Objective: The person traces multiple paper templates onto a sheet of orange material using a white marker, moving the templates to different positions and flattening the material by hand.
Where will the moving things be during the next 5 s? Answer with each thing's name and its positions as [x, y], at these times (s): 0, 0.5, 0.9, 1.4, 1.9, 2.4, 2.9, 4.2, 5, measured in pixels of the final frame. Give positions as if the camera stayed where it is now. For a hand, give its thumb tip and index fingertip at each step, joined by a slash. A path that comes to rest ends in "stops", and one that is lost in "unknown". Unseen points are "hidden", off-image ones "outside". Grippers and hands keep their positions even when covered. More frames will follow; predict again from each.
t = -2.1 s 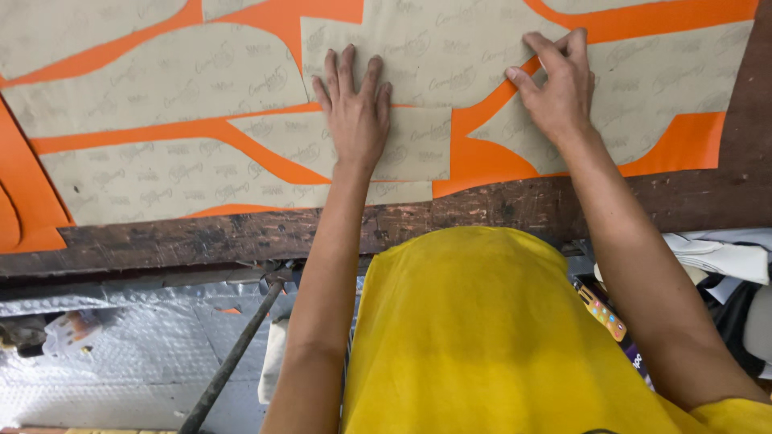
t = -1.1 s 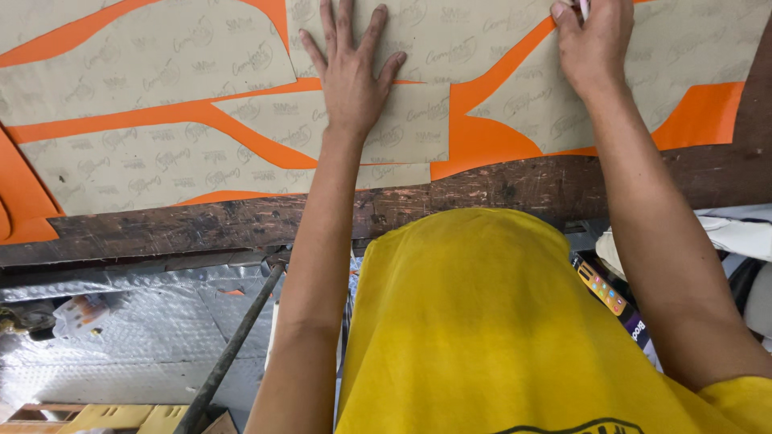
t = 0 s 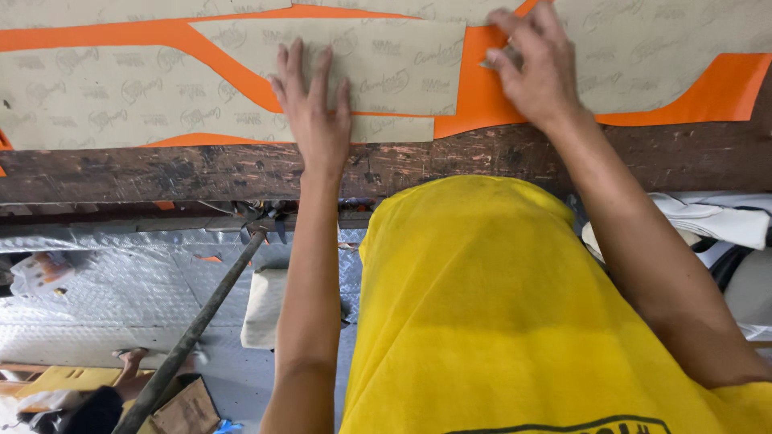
white marker: [491, 63] [515, 35] [535, 11] outside outside outside outside outside outside
large notched template with pointed tip: [410, 6] [410, 6] [410, 6] outside outside outside outside outside outside
small tapered template: [362, 65] [363, 58] [358, 64] [369, 61] [354, 45] stops
left hand: [350, 84]/[332, 50] [377, 127]/[349, 93] [355, 82]/[339, 47] [405, 6]/outside outside outside outside outside outside
right hand: [489, 62]/[492, 26] [442, 111]/[437, 79] [461, 87]/[465, 49] outside outside outside outside outside outside

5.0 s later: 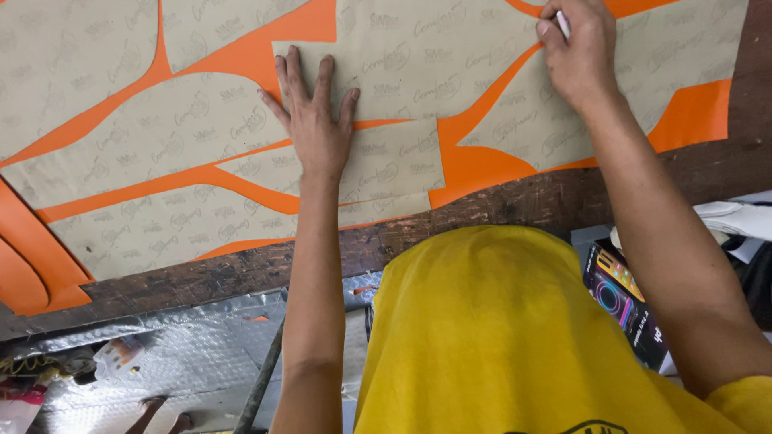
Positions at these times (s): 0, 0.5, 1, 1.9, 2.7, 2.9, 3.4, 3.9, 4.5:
white marker: [563, 24] [587, 2] outside [584, 11] [504, 90] [486, 108] [445, 149] hidden hidden
large notched template with pointed tip: [413, 52] [418, 48] [411, 53] [445, 20] [387, 131] stops
left hand: [354, 92]/[329, 61] [367, 77]/[346, 39] outside [449, 33]/outside [320, 199]/[282, 181] [315, 195]/[277, 178] [304, 190]/[267, 174] [301, 193]/[267, 178] [315, 185]/[271, 166]
right hand: [546, 28]/[550, 28] [565, 6]/[575, 2] outside [557, 26]/outside [442, 182]/[432, 148] [435, 181]/[426, 146] [434, 169]/[423, 134] [436, 160]/[425, 125] [428, 161]/[419, 121]

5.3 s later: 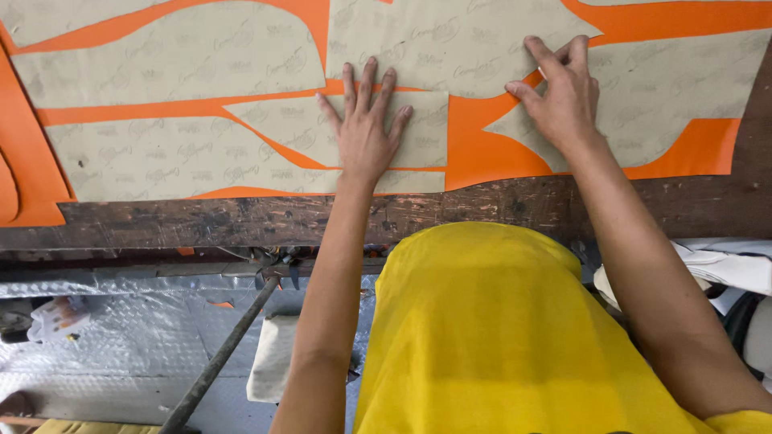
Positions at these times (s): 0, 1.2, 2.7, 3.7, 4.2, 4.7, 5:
white marker: [542, 72] [582, 29] [457, 103] [518, 135] [509, 157] stops
large notched template with pointed tip: [452, 39] [443, 41] [425, 71] stops
small tapered template: [364, 130] [362, 125] [355, 117] [368, 120] stops
left hand: [408, 109]/[392, 71] [419, 112]/[415, 91] [285, 144]/[268, 120] [340, 135]/[306, 107] [310, 137]/[292, 115] [309, 149]/[295, 123] [302, 149]/[285, 119]
right hand: [511, 89]/[532, 42] [565, 31]/[576, 23] [440, 117]/[438, 93] [497, 141]/[499, 122] [491, 159]/[493, 140] [496, 160]/[482, 146] [497, 163]/[487, 146]

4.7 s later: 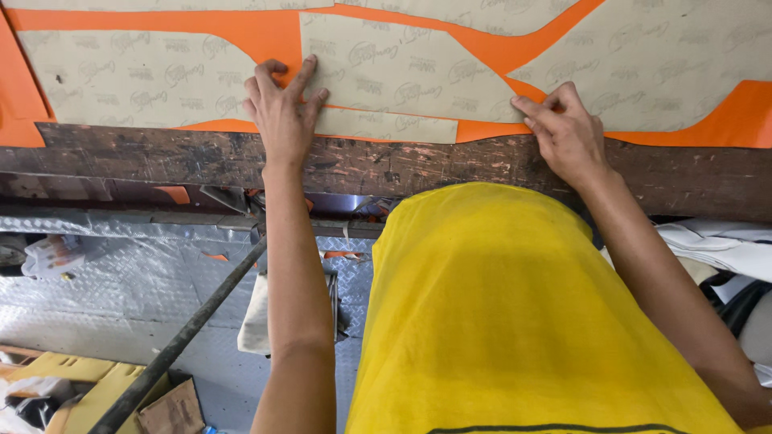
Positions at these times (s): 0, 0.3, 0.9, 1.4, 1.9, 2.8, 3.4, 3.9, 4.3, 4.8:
white marker: [543, 121] [543, 123] [542, 125] [556, 126] [628, 55] [647, 30] outside outside outside outside
small tapered template: [392, 66] [393, 70] [392, 64] [401, 72] [403, 74] [409, 70] stops
left hand: [323, 93]/[310, 61] [315, 92]/[299, 55] [315, 81]/[300, 48] [362, 49]/[357, 18] [303, 61]/[303, 24] outside outside outside outside [492, 13]/outside
right hand: [528, 121]/[515, 104] [528, 124]/[520, 104] [531, 123]/[528, 101] [546, 118]/[547, 96] [613, 59]/[619, 36] [628, 27]/outside outside outside outside outside

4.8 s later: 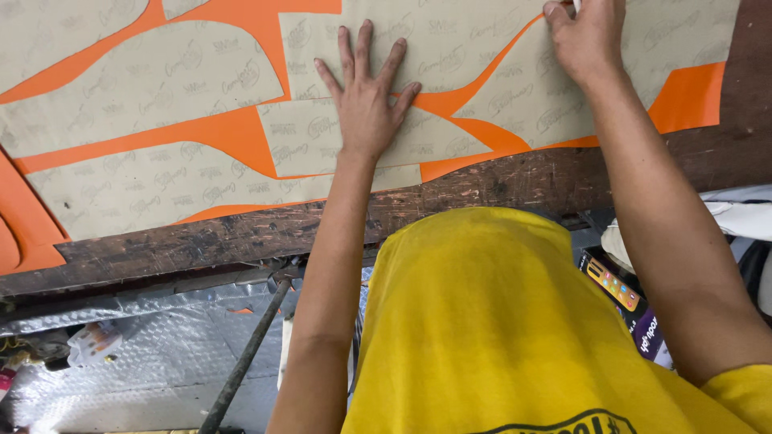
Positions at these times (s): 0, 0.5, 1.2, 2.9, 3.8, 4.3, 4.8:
white marker: [577, 5] [640, 44] outside hidden outside [683, 127] [758, 81]
large notched template with pointed tip: [413, 36] [421, 27] [421, 14] [411, 19] [435, 21] [394, 41] [394, 41]
left hand: [418, 85]/[403, 41] [413, 67]/[399, 24] [557, 11]/outside [460, 5]/outside [460, 19]/outside [395, 95]/[390, 66] [551, 137]/[564, 101]
right hand: [555, 8]/outside [616, 51]/[626, 23] outside outside [595, 5]/outside [666, 117]/[676, 102] [733, 82]/[746, 68]

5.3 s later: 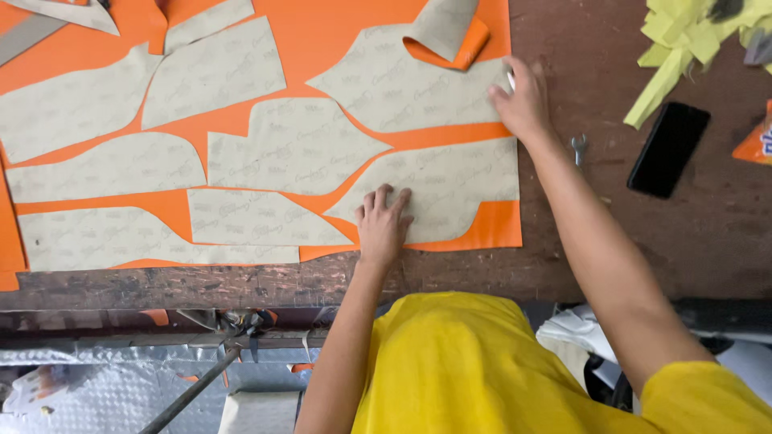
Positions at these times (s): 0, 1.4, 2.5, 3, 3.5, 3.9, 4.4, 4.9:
white marker: [511, 81] outside outside outside outside outside [525, 42] [518, 17]
wide wedge-shaped template: [444, 29] outside outside outside outside outside outside [320, 9]
left hand: [409, 220]/[407, 191] outside [305, 20]/[272, 6] [289, 29]/[262, 6] [263, 46]/[233, 30] [418, 140]/[412, 116] [349, 191]/[345, 173] [338, 13]/outside
right hand: [493, 90]/[508, 61] outside outside outside outside outside [517, 44]/[515, 30] [517, 13]/outside

